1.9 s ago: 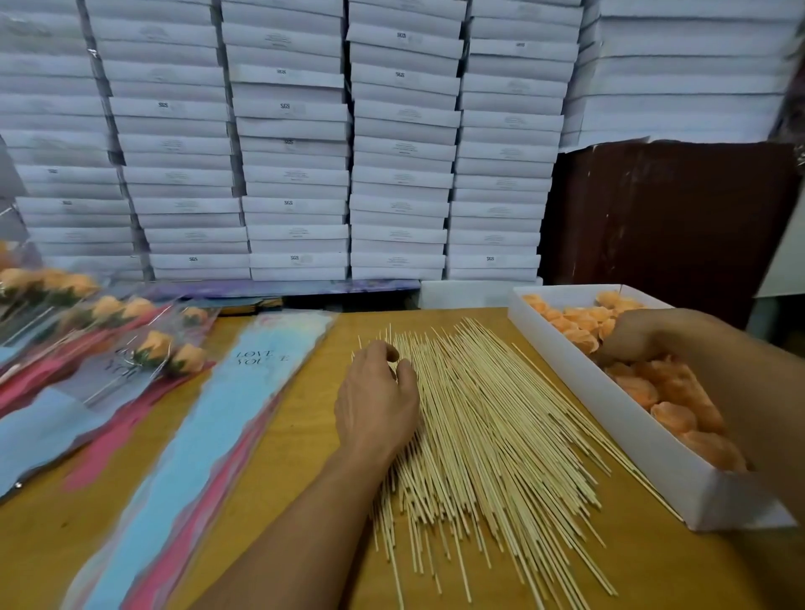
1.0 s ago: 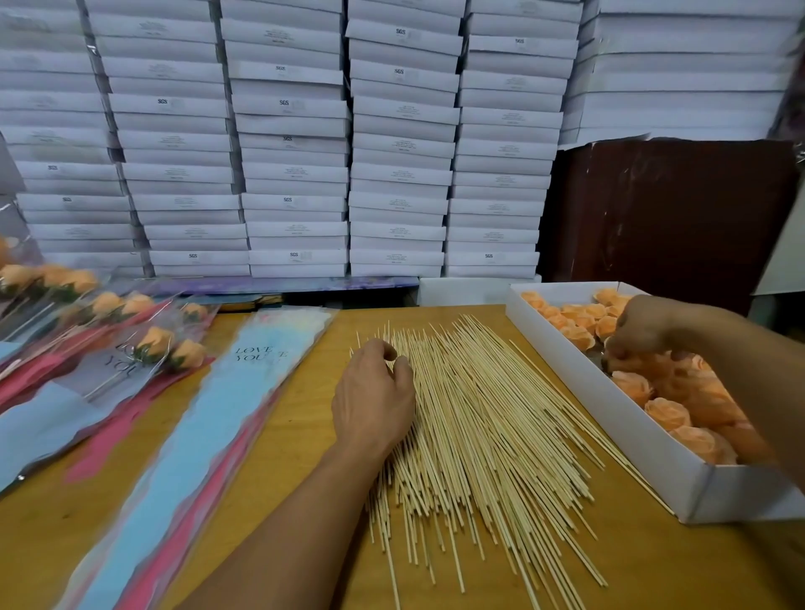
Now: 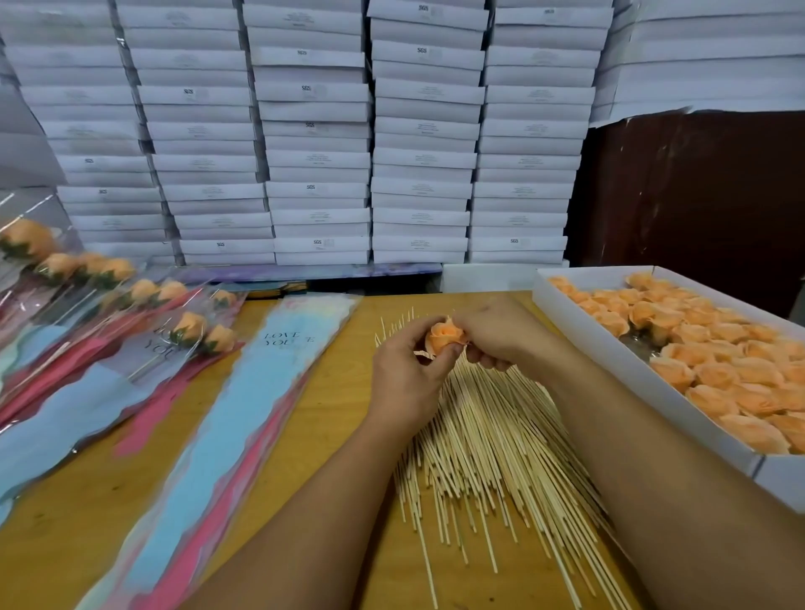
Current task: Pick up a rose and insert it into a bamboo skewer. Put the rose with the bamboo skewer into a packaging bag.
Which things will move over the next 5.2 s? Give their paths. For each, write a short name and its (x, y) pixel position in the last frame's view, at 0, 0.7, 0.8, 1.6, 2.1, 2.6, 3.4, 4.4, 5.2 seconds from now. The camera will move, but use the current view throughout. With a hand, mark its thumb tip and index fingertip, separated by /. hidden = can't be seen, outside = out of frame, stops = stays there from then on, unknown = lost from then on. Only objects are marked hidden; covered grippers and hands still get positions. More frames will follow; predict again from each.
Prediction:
orange rose head: (445, 336) (411, 327) (409, 327) (377, 315) (373, 310) (377, 310) (375, 330) (407, 318) (452, 318)
bamboo skewer: hidden hidden hidden (472, 449) (486, 457) (488, 456) (514, 471) (489, 454) (488, 459)
blue and clear LOVE YOU packaging bag: (231, 421) (231, 421) (231, 421) (231, 421) (231, 421) (231, 421) (231, 421) (231, 430) (352, 503)
left hand: (455, 344)/(446, 314) (422, 319)/(394, 309) (417, 318)/(394, 310) (367, 302)/(382, 314) (361, 292)/(378, 305) (371, 293)/(377, 304) (388, 322)/(387, 323) (268, 359)/(261, 389) (381, 379)/(378, 392)
right hand: (455, 313)/(455, 343) (448, 365)/(464, 369) (444, 360)/(466, 366) (424, 348)/(404, 336) (391, 348)/(370, 340) (392, 344)/(373, 337) (399, 360)/(395, 370) (418, 344)/(408, 348) (422, 324)/(422, 352)

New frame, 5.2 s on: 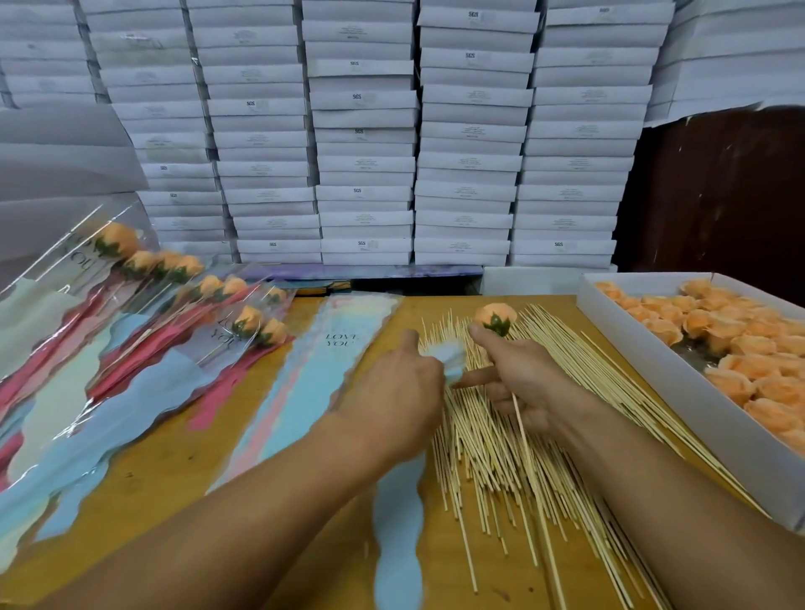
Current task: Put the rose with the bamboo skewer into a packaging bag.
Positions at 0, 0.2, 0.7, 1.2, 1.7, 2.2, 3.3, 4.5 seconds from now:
orange rose head: (496, 319) (510, 316) (475, 305) (504, 304) (506, 312) (500, 319) (473, 288) (462, 283)
bamboo skewer: (528, 459) (522, 468) (528, 458) (519, 462) (520, 469) (524, 471) (513, 426) (438, 436)
blue and clear LOVE YOU packaging bag: (402, 484) (424, 514) (448, 468) (429, 501) (435, 510) (427, 515) (355, 529) (406, 530)
left hand: (426, 375)/(422, 387) (463, 399)/(458, 408) (426, 339)/(412, 341) (427, 352)/(415, 320) (422, 344)/(422, 329) (420, 344)/(428, 338) (428, 374)/(432, 379) (437, 368)/(446, 374)
right hand: (466, 324)/(465, 352) (463, 351)/(470, 360) (449, 365)/(479, 358) (459, 361)/(492, 346) (457, 369)/(487, 353) (455, 374)/(483, 361) (478, 326)/(461, 332) (447, 327)/(428, 332)

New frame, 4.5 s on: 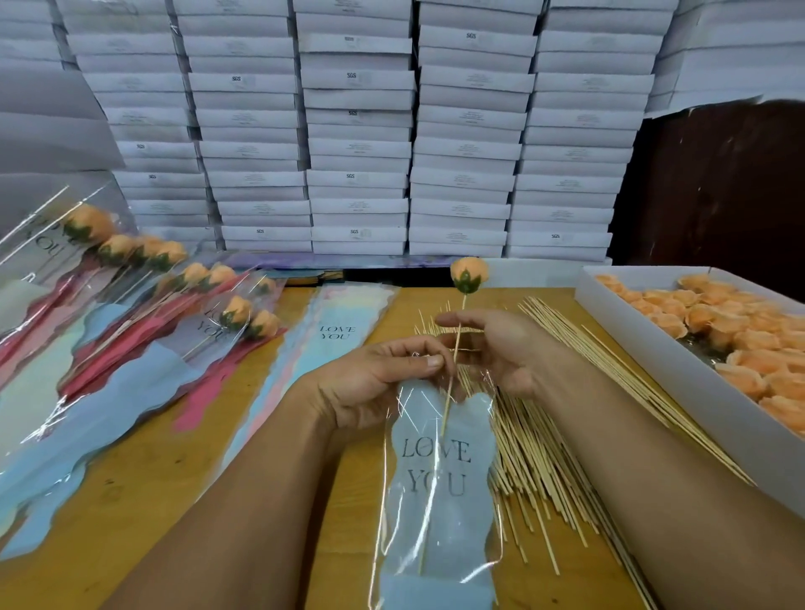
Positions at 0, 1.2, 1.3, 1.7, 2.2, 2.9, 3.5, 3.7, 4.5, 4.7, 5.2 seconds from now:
orange rose head: (469, 274) (452, 329) (451, 331) (446, 340) (434, 356) (448, 347) (447, 350) (451, 343) (402, 332) (377, 329) (377, 294)
bamboo skewer: (443, 434) (452, 487) (457, 486) (466, 488) (427, 491) (506, 477) (473, 485) (471, 474) (432, 432) (422, 424) (422, 393)
blue and clear LOVE YOU packaging bag: (438, 553) (456, 538) (455, 534) (447, 521) (409, 518) (509, 509) (467, 511) (465, 500) (449, 468) (449, 457) (452, 430)
left hand: (447, 364)/(456, 371) (444, 343)/(454, 338) (440, 341)/(446, 334) (436, 334)/(436, 330) (430, 329)/(429, 327) (414, 302)/(418, 312) (412, 288)/(417, 336) (442, 316)/(457, 345) (394, 328)/(391, 315) (367, 325)/(364, 310) (326, 278)/(282, 279)
right hand: (452, 320)/(432, 325) (454, 318)/(440, 321) (454, 319)/(441, 321) (449, 296)/(430, 330) (428, 323)/(417, 357) (450, 330)/(455, 324) (444, 323)/(458, 326) (448, 315)/(468, 315) (442, 328)/(444, 370) (436, 414)/(450, 443) (423, 421)/(426, 427)

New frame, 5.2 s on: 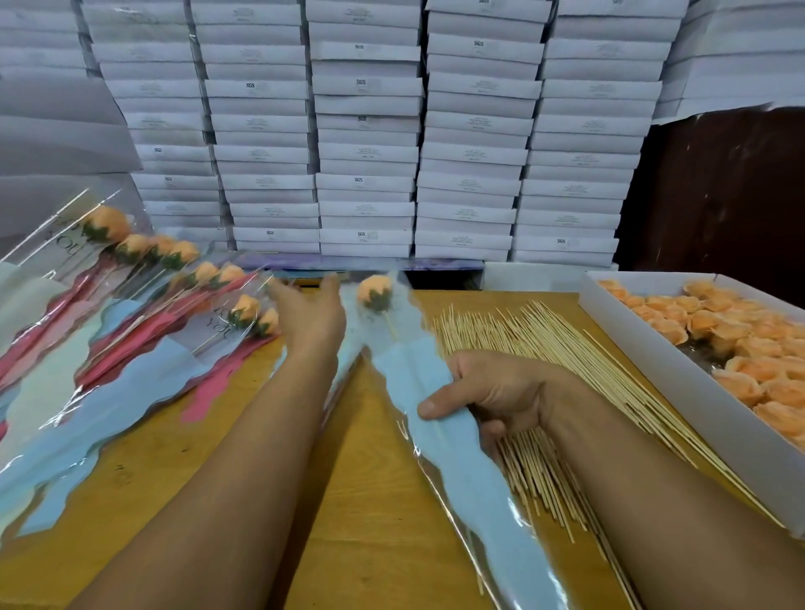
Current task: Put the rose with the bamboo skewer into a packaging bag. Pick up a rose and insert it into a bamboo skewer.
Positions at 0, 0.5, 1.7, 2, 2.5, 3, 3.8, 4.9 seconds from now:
orange rose head: (375, 293) (467, 301) (105, 183) (123, 200) (133, 208) (184, 260) (190, 268) (190, 268)
bamboo skewer: (418, 390) (439, 379) (2, 293) (40, 290) (49, 296) (78, 330) hidden hidden
blue and clear LOVE YOU packaging bag: (443, 425) (420, 406) outside outside outside (26, 344) (136, 310) (136, 310)
left hand: (329, 278)/(288, 279) (432, 336)/(406, 358) outside (30, 327)/(11, 332) (50, 322)/(12, 334) (43, 332)/(11, 320) (305, 307)/(290, 291) (483, 330)/(468, 322)
right hand: (418, 417)/(421, 423) (427, 362)/(427, 372) (420, 355)/(412, 375) (419, 356)/(412, 376) (428, 350)/(418, 367) (431, 344)/(423, 362) (461, 319)/(453, 321) (686, 340)/(705, 341)

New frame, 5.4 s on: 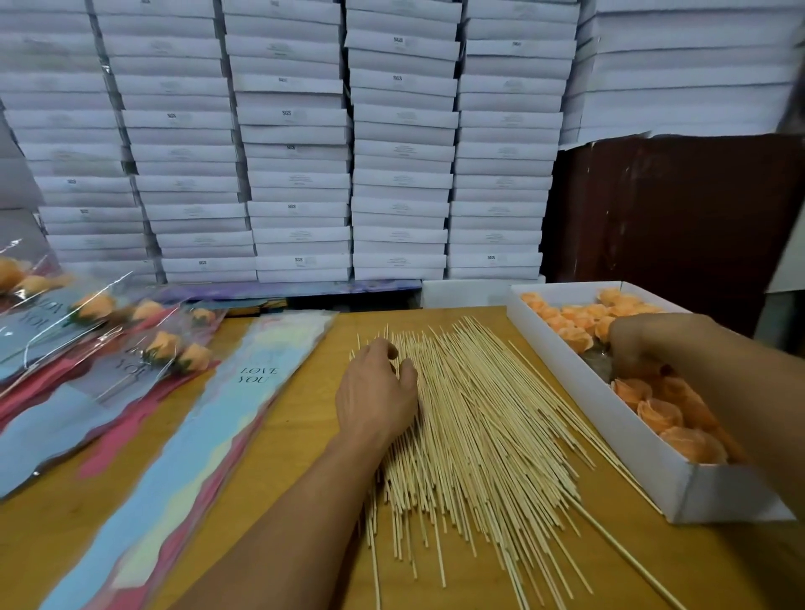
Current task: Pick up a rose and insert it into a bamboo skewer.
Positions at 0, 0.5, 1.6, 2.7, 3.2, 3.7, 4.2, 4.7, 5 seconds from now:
orange rose head: hidden (625, 330) (393, 341) (385, 340) (376, 338) (355, 327) (342, 326) (352, 320) (355, 321)
bamboo skewer: hidden hidden hidden (471, 397) (469, 412) (448, 453) (444, 468) (451, 474) (452, 475)
left hand: (407, 354)/(395, 349) (407, 350)/(398, 344) (403, 342)/(402, 349) (390, 343)/(393, 348) (372, 335)/(384, 340) (352, 327)/(370, 333) (343, 323)/(356, 328) (352, 319)/(361, 322) (353, 318)/(364, 323)
right hand: (611, 370)/(613, 358) (606, 321)/(644, 327) (477, 368)/(481, 375) (457, 343)/(457, 350) (429, 347)/(408, 342) (409, 371)/(391, 368) (384, 386)/(352, 341) (393, 391)/(360, 334) (393, 390)/(364, 334)

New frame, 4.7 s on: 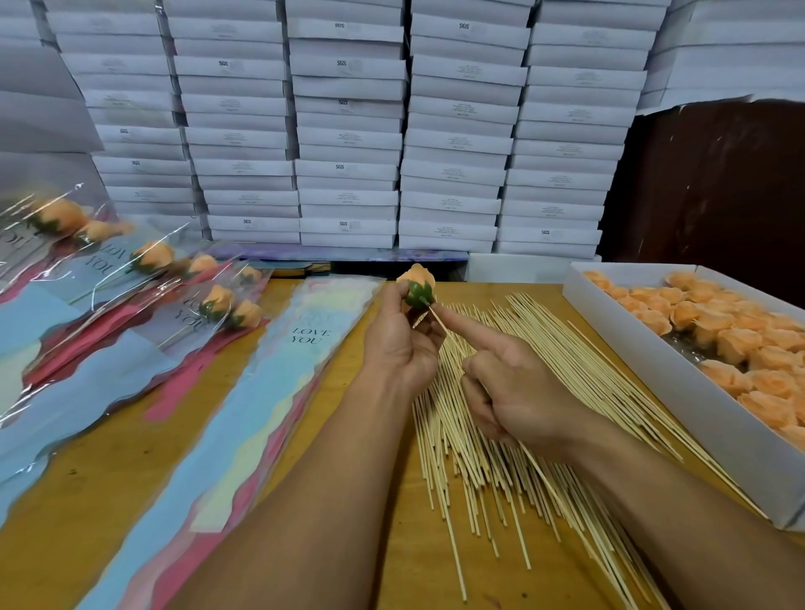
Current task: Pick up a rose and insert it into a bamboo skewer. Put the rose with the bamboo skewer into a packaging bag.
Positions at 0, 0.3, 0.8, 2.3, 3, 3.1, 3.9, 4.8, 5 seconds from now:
orange rose head: (416, 285) (420, 286) (418, 288) (424, 298) (457, 284) (452, 285) (455, 261) (466, 276) (479, 271)
bamboo skewer: (528, 453) (529, 454) (530, 455) (567, 456) (527, 414) (526, 410) (551, 371) (498, 411) (490, 408)
blue and clear LOVE YOU packaging bag: (237, 418) (237, 418) (237, 418) (237, 418) (237, 418) (237, 418) (211, 437) (367, 510) (383, 499)
left hand: (417, 283)/(424, 288) (419, 283)/(427, 289) (421, 283)/(426, 288) (404, 277)/(426, 294) (347, 318)/(343, 323) (312, 331)/(300, 329) (299, 314)/(290, 329) (369, 349)/(365, 333) (400, 387)/(393, 365)
right hand: (465, 361)/(432, 299) (466, 360)/(436, 300) (468, 360)/(437, 300) (459, 342)/(423, 334) (478, 327)/(457, 326) (477, 327)/(456, 325) (496, 301)/(470, 302) (438, 299)/(444, 320) (441, 323)/(450, 329)

